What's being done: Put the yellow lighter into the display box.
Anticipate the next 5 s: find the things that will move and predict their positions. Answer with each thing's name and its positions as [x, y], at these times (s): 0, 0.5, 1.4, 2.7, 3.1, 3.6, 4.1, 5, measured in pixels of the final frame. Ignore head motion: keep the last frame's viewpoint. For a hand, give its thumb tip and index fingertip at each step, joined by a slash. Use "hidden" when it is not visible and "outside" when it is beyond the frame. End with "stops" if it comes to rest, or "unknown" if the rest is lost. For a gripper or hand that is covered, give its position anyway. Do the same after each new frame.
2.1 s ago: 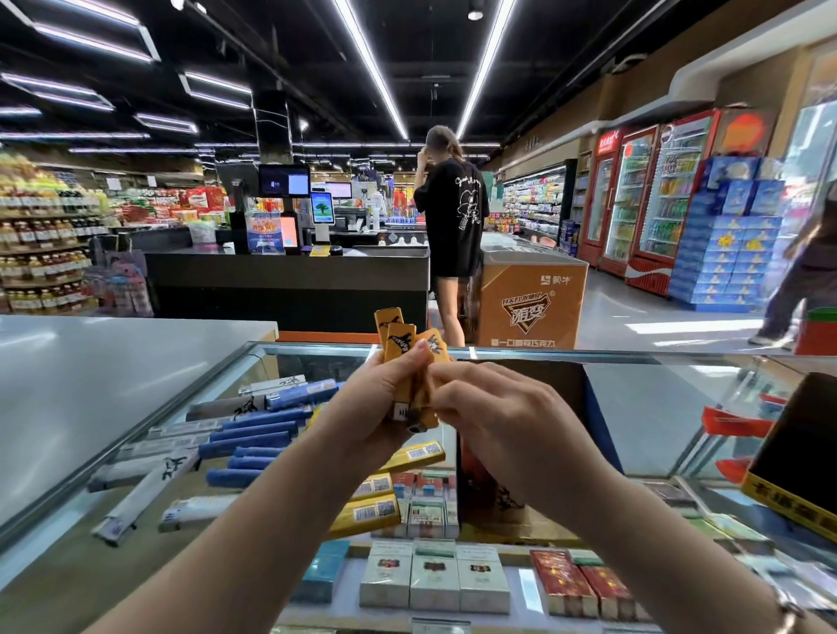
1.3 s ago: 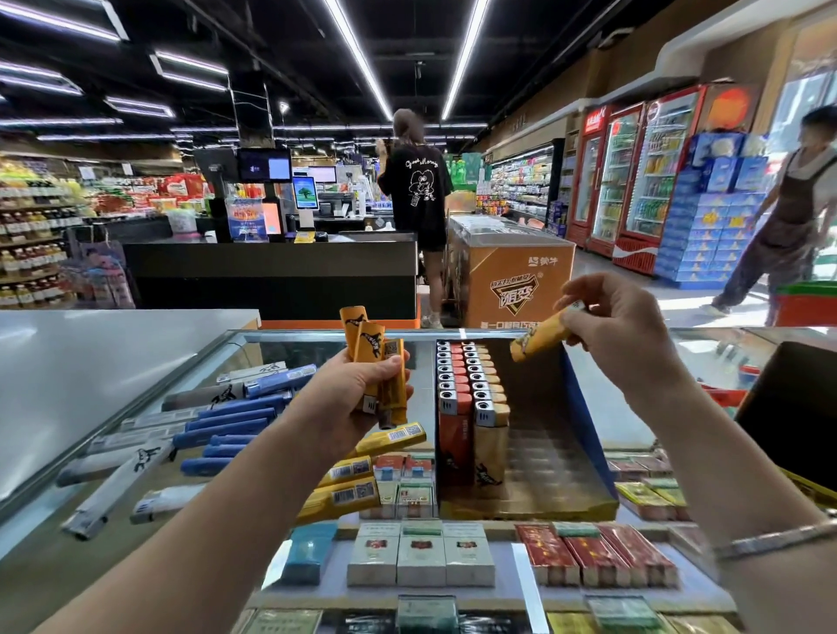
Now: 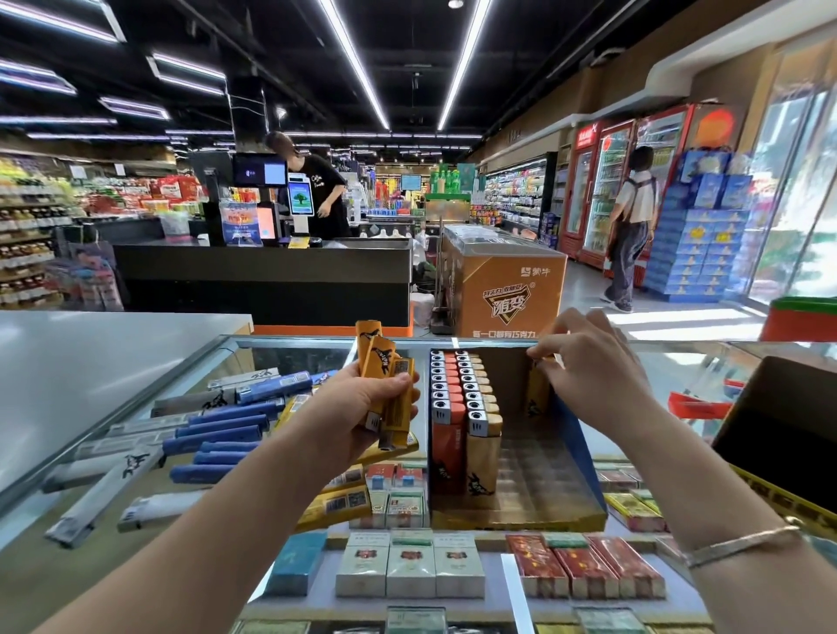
yellow lighter: [399, 399] [407, 350] [546, 377] hidden hidden hidden hidden hidden
yellow lighter: [379, 370] [360, 353] [387, 353] [402, 350] [446, 330] [552, 375] [543, 399] [541, 423]
yellow lighter: [368, 342] [342, 328] [365, 370] [369, 399] [380, 405] [369, 399] [405, 389] [428, 340]
left hand: [411, 378]/[413, 372] [388, 327]/[392, 332] [404, 351]/[407, 358] [398, 332]/[393, 338] [402, 327]/[418, 339] [366, 327]/[384, 348] [399, 351]/[400, 358] [421, 372]/[408, 352]
right hand: [536, 357]/[530, 348] [432, 389]/[416, 345] [548, 345]/[540, 337] [439, 367]/[432, 340] [475, 333]/[476, 330] [546, 346]/[538, 337] [538, 375]/[530, 366] [471, 349]/[459, 339]

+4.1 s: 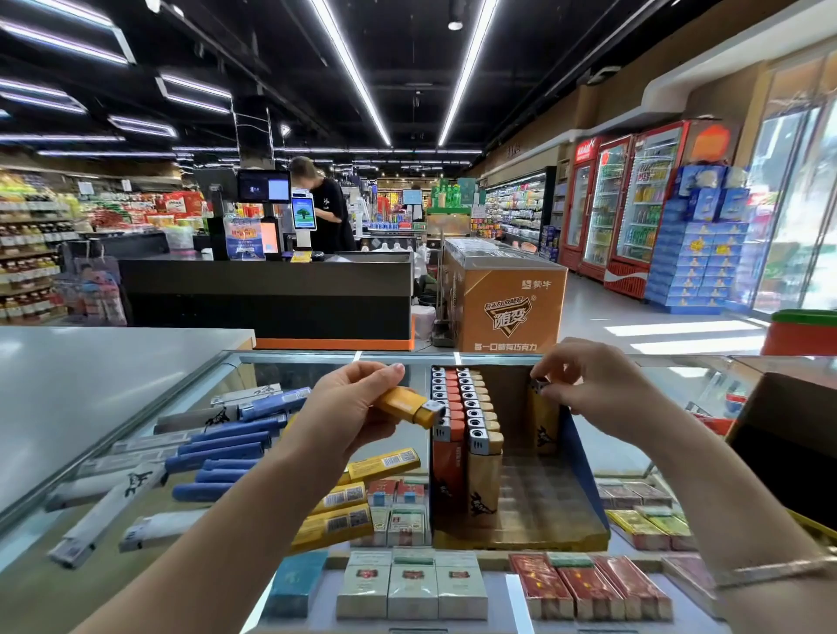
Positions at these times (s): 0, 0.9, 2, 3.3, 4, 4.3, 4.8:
yellow lighter: [544, 416] [541, 441] hidden hidden hidden hidden hidden
yellow lighter: [407, 405] [429, 358] [549, 413] hidden hidden hidden hidden
yellow lighter: [383, 465] [383, 465] [394, 462] [409, 354] [478, 343] [552, 371] [555, 431]
left hand: [401, 368]/[401, 374] [423, 390]/[410, 370] [393, 475]/[398, 436] [425, 383]/[427, 346] [459, 406]/[444, 343] [466, 469]/[484, 393] [459, 467]/[482, 394]
right hand: [539, 391]/[530, 382] [472, 368]/[459, 357] [534, 387]/[526, 374] [506, 363]/[516, 365] [518, 341]/[504, 314] [554, 345]/[546, 319] [541, 409]/[546, 396]

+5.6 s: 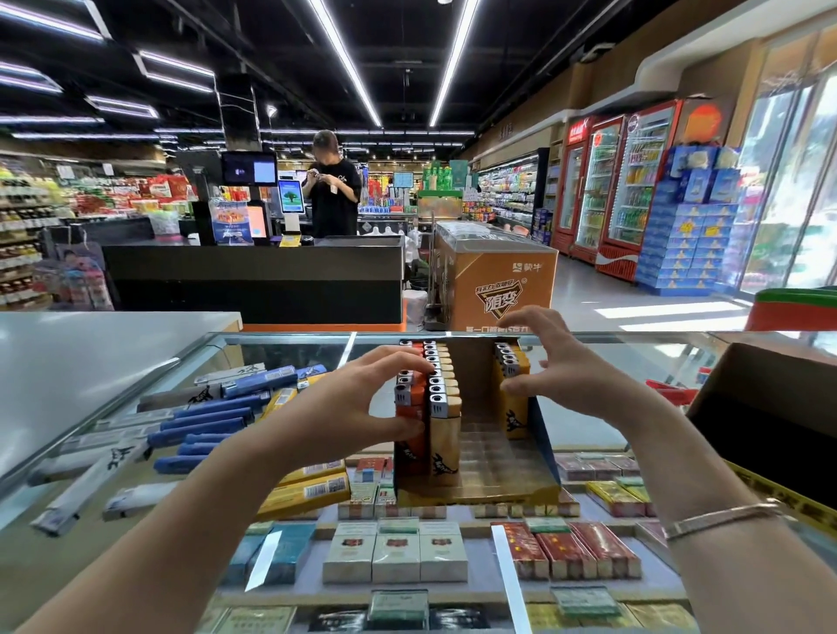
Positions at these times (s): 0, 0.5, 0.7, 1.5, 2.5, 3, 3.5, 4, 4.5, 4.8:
yellow lighter: [279, 401] [279, 401] [279, 401] [279, 401] [372, 295] [433, 303] [498, 335] [508, 406] [506, 417] [499, 419]
yellow lighter: [311, 471] [311, 471] [318, 471] [272, 365] [352, 324] [361, 341] [404, 340] [401, 337] [383, 328] [374, 337]
yellow lighter: [306, 495] [306, 495] [317, 493] [267, 379] [334, 315] [341, 335] [392, 358] [382, 350] [361, 337] [307, 309]
left hand: [426, 427]/[447, 370] [321, 495]/[346, 417] [317, 507]/[342, 452] [272, 376]/[270, 361] [392, 294]/[375, 266] [392, 315]/[378, 277] [431, 355]/[426, 320] [427, 347]/[423, 297] [412, 327]/[411, 303] [360, 294]/[362, 289]
right hand: [492, 385]/[492, 332] [466, 379]/[466, 339] [465, 379]/[465, 341] [464, 380]/[464, 340] [454, 328]/[453, 312] [465, 316]/[457, 289] [530, 327]/[518, 317] [494, 393]/[498, 371] [498, 393]/[505, 384] [463, 364]/[473, 368]

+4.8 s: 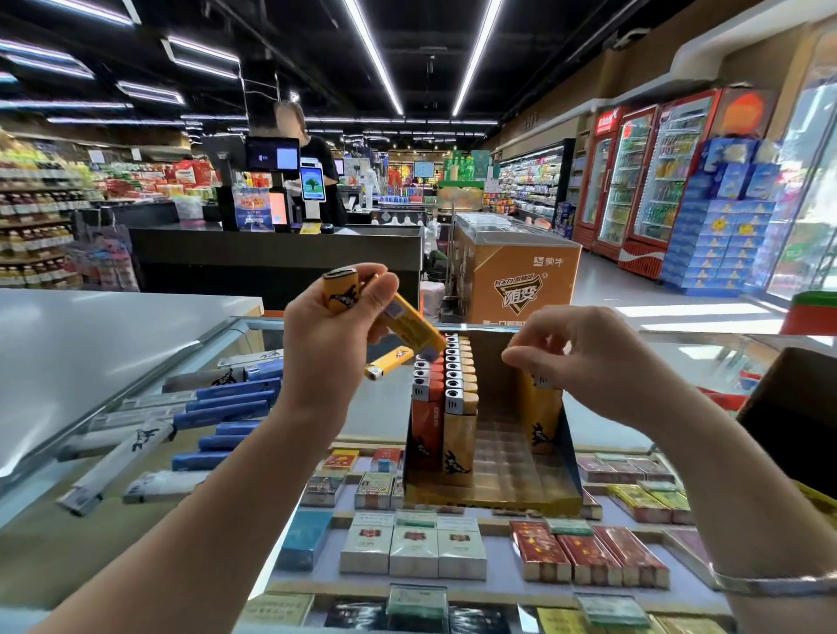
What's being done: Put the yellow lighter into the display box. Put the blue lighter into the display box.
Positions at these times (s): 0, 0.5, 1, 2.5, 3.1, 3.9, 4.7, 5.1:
yellow lighter: [411, 325] [443, 315] [543, 286] [549, 422] [549, 425] hidden hidden hidden
yellow lighter: [343, 293] [369, 314] [382, 344] [412, 343] [476, 317] [559, 424] [526, 450] [526, 450]
cardboard lighter display box: [490, 425] [490, 425] [490, 425] [490, 425] [490, 425] [493, 425] [492, 425] [466, 427]
left hand: [393, 280]/[395, 275] [411, 287]/[409, 301] [390, 290]/[405, 299] [394, 292]/[414, 294] [458, 332]/[438, 319] [493, 435]/[503, 361] [497, 402]/[481, 339] [448, 399]/[440, 337]
right hand: [497, 357]/[508, 362] [479, 344]/[470, 300] [600, 265]/[586, 263] [520, 382]/[537, 381] [502, 325]/[501, 305] [543, 394]/[547, 382] [498, 370]/[494, 341] [486, 371]/[477, 346]

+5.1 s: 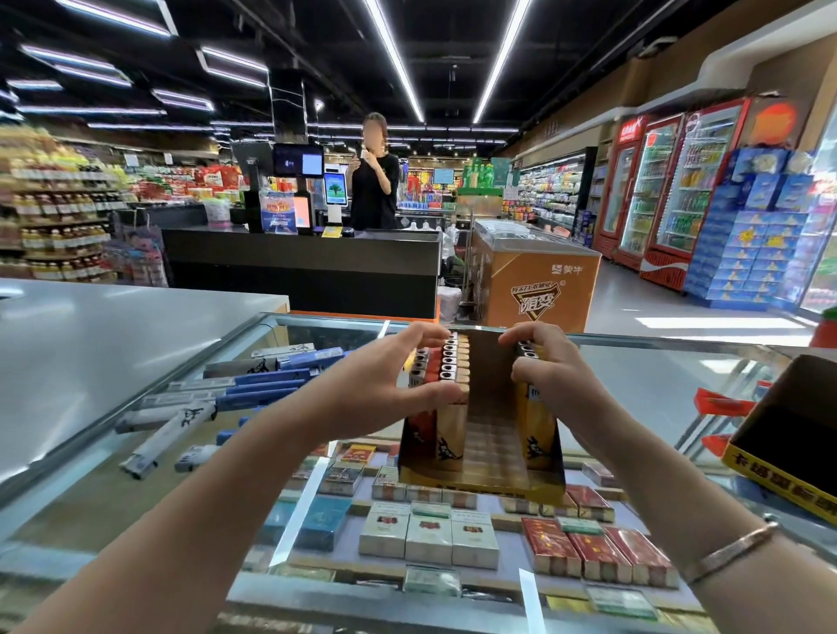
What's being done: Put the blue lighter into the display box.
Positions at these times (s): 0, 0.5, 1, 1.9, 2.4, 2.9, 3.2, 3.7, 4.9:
blue lighter: hidden [285, 382] [298, 378] [463, 297] [477, 303] [531, 327] [503, 342] [500, 363] [502, 370]
blue lighter: hidden [282, 392] [297, 389] [434, 287] [439, 302] [426, 313] [443, 338] [444, 337] [424, 296]
blue lighter: hidden [280, 400] [294, 399] [416, 303] [416, 319] [405, 325] [424, 343] [425, 343] [373, 301]
left hand: [467, 388]/[461, 333] [256, 399]/[282, 374] [285, 410]/[291, 393] [479, 306]/[472, 286] [480, 321]/[480, 309] [441, 323]/[448, 319] [453, 346]/[455, 348] [453, 348]/[452, 346] [424, 290]/[423, 283]
right hand: [502, 368]/[494, 344] [503, 370]/[491, 346] [503, 371]/[491, 346] [476, 352]/[478, 337] [476, 340]/[480, 311] [548, 304]/[548, 275] [512, 321]/[491, 305] [510, 336]/[485, 334] [515, 323]/[500, 311]

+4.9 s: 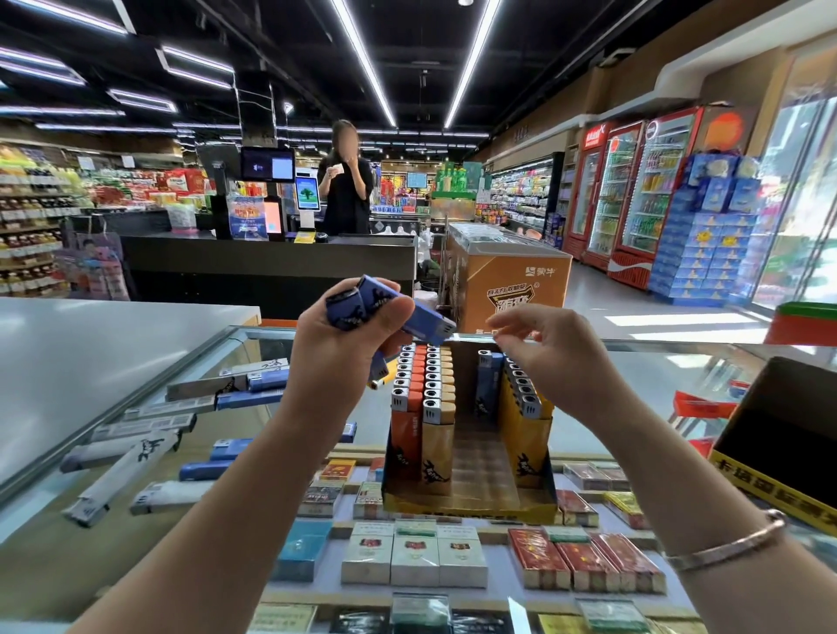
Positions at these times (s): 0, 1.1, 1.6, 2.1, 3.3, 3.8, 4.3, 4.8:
blue lighter: [407, 311] [421, 338] [409, 316] [449, 304] [486, 382] [486, 383] [486, 386] hidden
blue lighter: [352, 318] [374, 329] [354, 324] [393, 332] [397, 351] [411, 334] [462, 324] [488, 375]
left hand: [407, 305]/[404, 297] [418, 321]/[413, 328] [396, 305]/[375, 295] [440, 325]/[441, 312] [373, 294]/[398, 311] [392, 295]/[404, 310] [448, 351]/[433, 334] [474, 429]/[472, 359]
right hand: [499, 334]/[484, 322] [487, 350]/[466, 349] [472, 342]/[467, 309] [497, 303]/[490, 283] [491, 352]/[467, 338] [491, 346]/[474, 336] [482, 320]/[485, 297] [482, 349]/[467, 328]

